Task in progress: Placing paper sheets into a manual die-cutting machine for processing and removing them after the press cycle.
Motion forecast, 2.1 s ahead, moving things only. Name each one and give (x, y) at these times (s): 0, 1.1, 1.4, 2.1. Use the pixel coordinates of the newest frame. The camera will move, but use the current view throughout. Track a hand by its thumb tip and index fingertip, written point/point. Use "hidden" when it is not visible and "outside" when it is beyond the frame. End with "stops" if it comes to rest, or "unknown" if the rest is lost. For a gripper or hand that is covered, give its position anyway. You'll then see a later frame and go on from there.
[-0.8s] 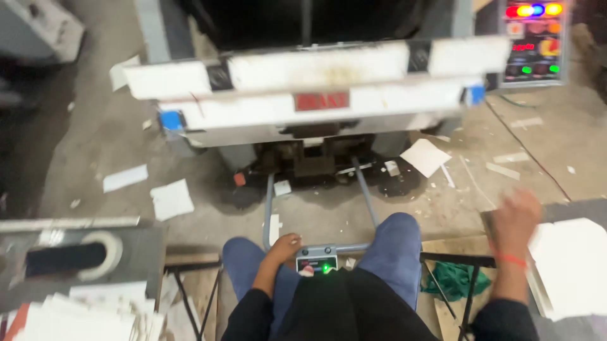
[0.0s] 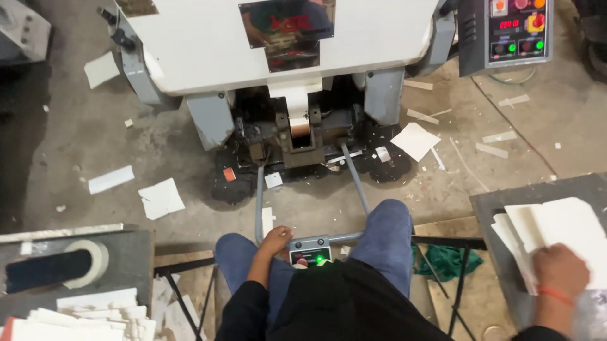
white paper sheet: (572, 242) (332, 134) (316, 130) (313, 132)
white paper sheet: hidden (311, 158) (234, 215) outside
left hand: (293, 232)/(290, 233) (328, 206)/(318, 175) (214, 253)/(217, 240) (144, 328)/(132, 326)
right hand: (551, 254)/(558, 259) (351, 157)/(338, 144) (336, 153)/(323, 147) (316, 156)/(316, 137)

